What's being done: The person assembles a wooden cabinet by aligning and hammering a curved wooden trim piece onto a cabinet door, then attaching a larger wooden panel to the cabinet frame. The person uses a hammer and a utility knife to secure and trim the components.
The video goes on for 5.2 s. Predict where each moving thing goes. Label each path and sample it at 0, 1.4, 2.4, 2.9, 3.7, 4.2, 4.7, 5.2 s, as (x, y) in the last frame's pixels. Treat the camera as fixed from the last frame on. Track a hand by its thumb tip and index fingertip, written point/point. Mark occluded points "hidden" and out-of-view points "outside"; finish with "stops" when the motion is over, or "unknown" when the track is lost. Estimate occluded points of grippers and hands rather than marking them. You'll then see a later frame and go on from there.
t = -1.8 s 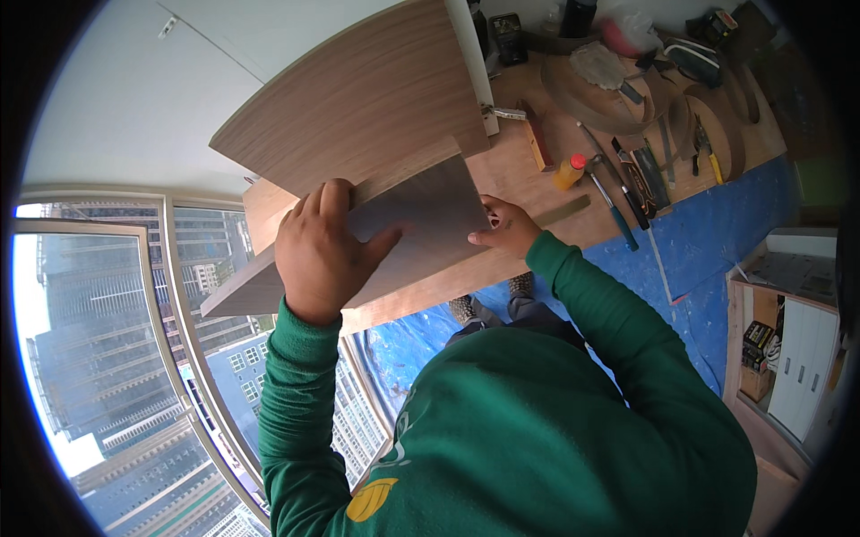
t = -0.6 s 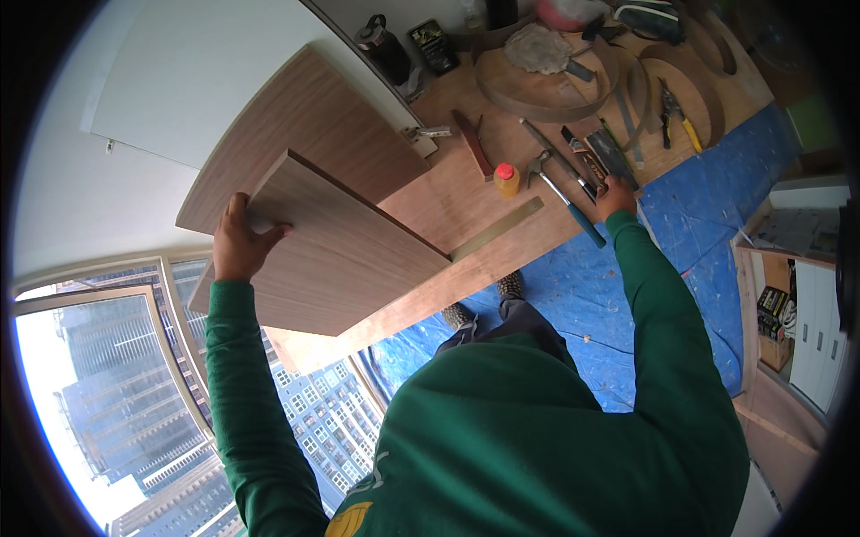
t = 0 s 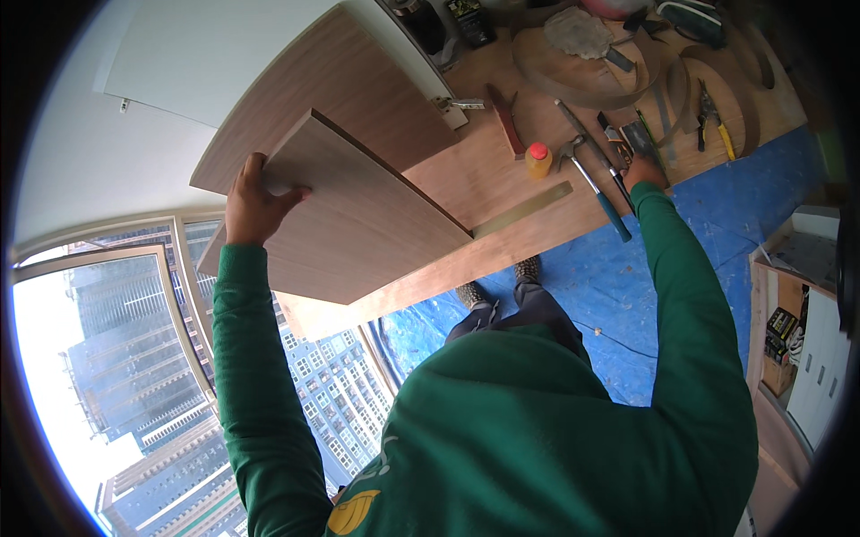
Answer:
black and orange utility knife: (617, 140) (624, 139) (565, 241) (545, 253) (512, 252) (493, 263) (486, 261) (484, 264)
left hand: (304, 193)/(269, 164) (304, 178)/(272, 144) (306, 178)/(274, 148) (306, 179)/(274, 149) (306, 177)/(275, 147) (307, 174)/(274, 138) (307, 173)/(278, 120) (308, 169)/(282, 121)
right hand: (624, 171)/(637, 160) (625, 157)/(641, 152) (566, 251)/(562, 251) (548, 259)/(547, 263) (521, 264)/(528, 270) (504, 273)/(504, 266) stops

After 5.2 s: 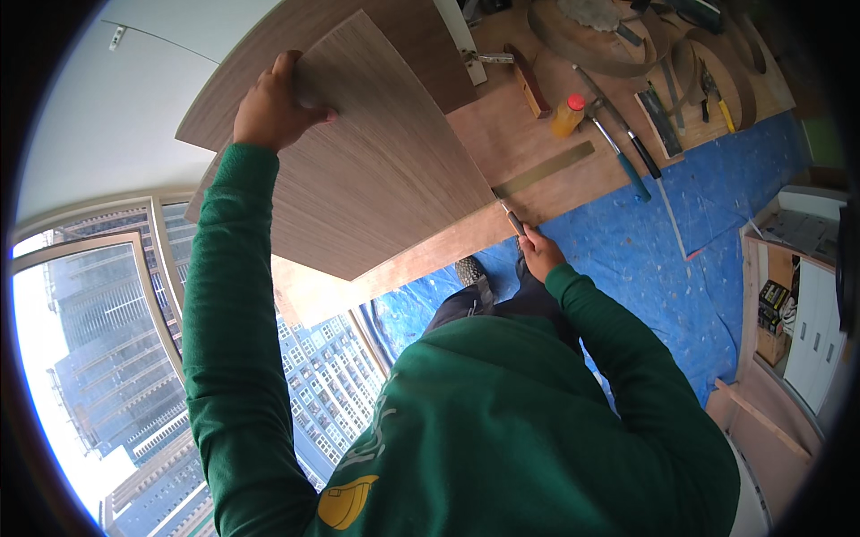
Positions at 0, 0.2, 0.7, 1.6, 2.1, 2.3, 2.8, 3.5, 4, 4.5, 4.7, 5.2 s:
black and orange utility knife: (515, 222) (515, 223) (518, 228) (519, 229) (512, 224) (509, 222) (516, 229) (522, 243) (526, 249) (513, 229) stops
right hand: (522, 238)/(523, 226) (521, 238)/(522, 226) (525, 245)/(529, 231) (526, 244)/(529, 232) (519, 241)/(522, 230) (517, 236)/(519, 227) (523, 244)/(525, 234) (526, 256)/(529, 246) (531, 262)/(533, 248) (519, 243)/(521, 233) (519, 244)/(521, 235) (523, 244)/(528, 235)

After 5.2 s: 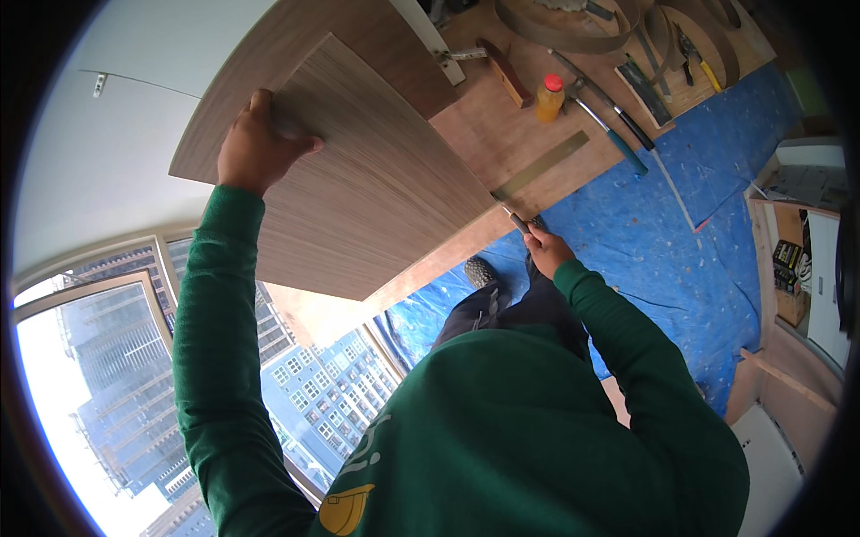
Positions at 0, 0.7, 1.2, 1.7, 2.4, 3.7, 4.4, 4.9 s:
small wood-grain panel with edge banding: (357, 177) (349, 182) (353, 185) (352, 163) (377, 129) (379, 127) (383, 134) (408, 125)
black and orange utility knife: (519, 223) (516, 222) (515, 228) (518, 236) (519, 241) (522, 239) (524, 242) (532, 258)
left hand: (311, 142)/(274, 101) (301, 136)/(270, 119) (296, 129)/(289, 111) (261, 103)/(297, 104) (285, 138)/(344, 59) (317, 74)/(320, 57) (326, 86)/(332, 65) (344, 103)/(356, 79)
right hand: (526, 236)/(530, 227) (524, 234)/(526, 222) (521, 243)/(522, 231) (527, 252)/(526, 238) (525, 256)/(523, 241) (528, 251)/(529, 241) (531, 256)/(532, 245) (538, 271)/(541, 260)

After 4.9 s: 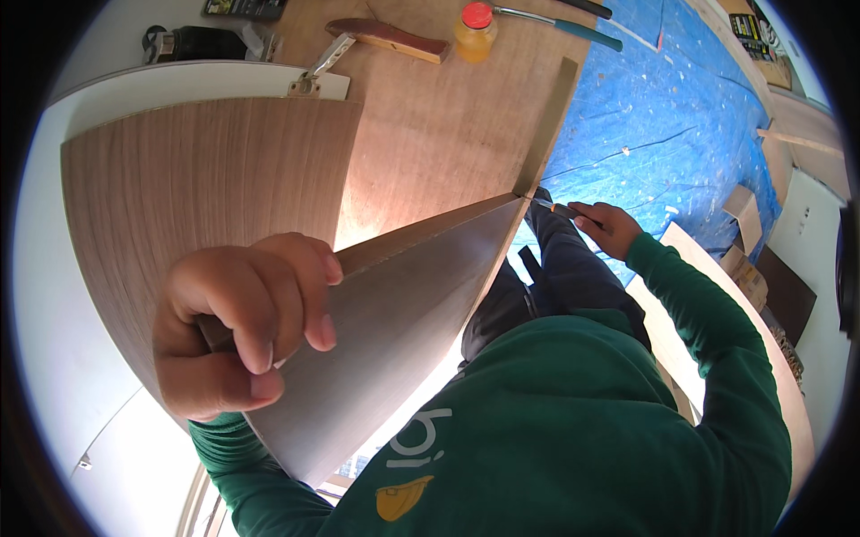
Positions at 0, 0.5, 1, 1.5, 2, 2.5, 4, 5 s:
small wood-grain panel with edge banding: (379, 329) (411, 327) (412, 321) (444, 293) (446, 277) (400, 281) (408, 271) (411, 279)
black and orange utility knife: (563, 211) (564, 214) (566, 216) (564, 216) (565, 215) (568, 214) (572, 219) (601, 224)
left hand: (275, 393)/(247, 368) (305, 407)/(298, 394) (301, 421)/(308, 402) (343, 443)/(357, 442) (313, 462)/(336, 435) (226, 388)/(259, 368) (230, 389)/(257, 373) (225, 382)/(248, 368)
right hand: (580, 222)/(572, 206) (581, 227)/(573, 211) (581, 228)/(574, 212) (581, 228)/(573, 212) (580, 227)/(573, 211) (581, 223)/(579, 222) (585, 229)/(582, 224) (609, 234)/(605, 228)

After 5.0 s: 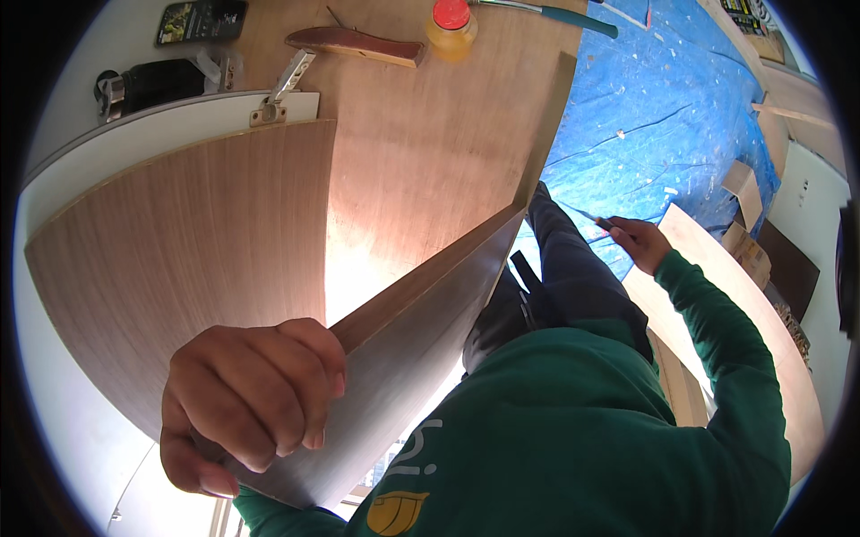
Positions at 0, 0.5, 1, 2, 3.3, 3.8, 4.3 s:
small wood-grain panel with edge banding: (396, 356) (399, 354) (400, 346) (385, 357) (412, 344) (406, 350) (400, 354)
black and orange utility knife: (602, 223) (559, 218) (570, 220) (558, 218) (547, 213) (564, 216) (551, 216)
left hand: (232, 491)/(249, 462) (234, 495)/(253, 466) (235, 495)/(254, 470) (229, 489)/(254, 467) (249, 510)/(262, 480) (227, 492)/(249, 467) (228, 494)/(249, 468)
right hand: (611, 234)/(606, 226) (573, 227)/(568, 215) (581, 228)/(575, 215) (565, 229)/(559, 224) (559, 223)/(559, 220) (573, 225)/(574, 222) (563, 225)/(566, 228)

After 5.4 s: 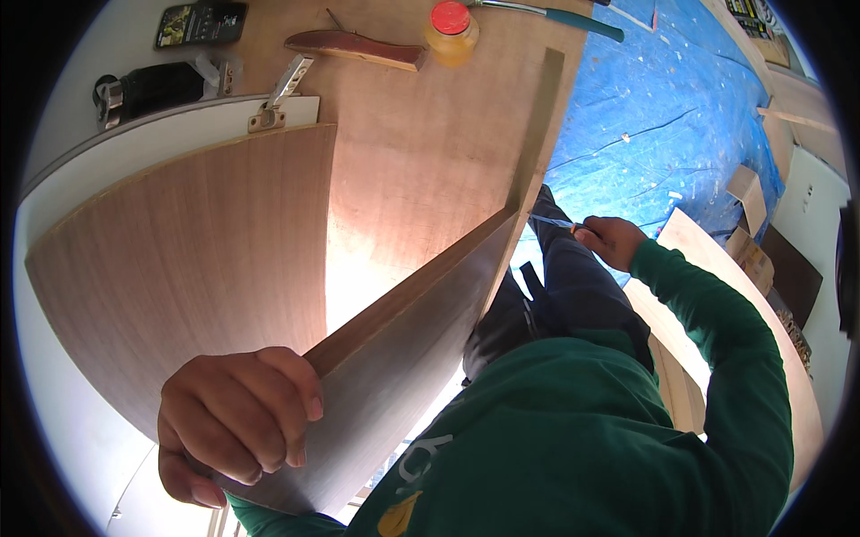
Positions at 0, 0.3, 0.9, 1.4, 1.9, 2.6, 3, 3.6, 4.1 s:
small wood-grain panel with edge banding: (390, 365) (390, 366) (392, 362) (395, 358) (398, 355) (383, 360) (384, 361) (369, 359) (366, 357)
black and orange utility knife: (570, 227) (554, 223) (546, 217) (564, 223) (572, 226) (546, 215) (546, 214) (553, 212) (541, 207)
left hand: (222, 501)/(243, 476) (219, 500)/(244, 476) (228, 503)/(247, 477) (227, 497)/(246, 474) (226, 496)/(245, 473) (207, 500)/(235, 478) (215, 503)/(237, 478) (195, 489)/(223, 470) (199, 489)/(222, 466)
right hand: (580, 237)/(583, 236) (565, 233)/(572, 238) (555, 228)/(562, 226) (570, 233)/(571, 228) (588, 237)/(594, 235) (559, 224)/(570, 226) (558, 224)/(568, 222) (565, 223)/(577, 227) (553, 219)/(565, 219)

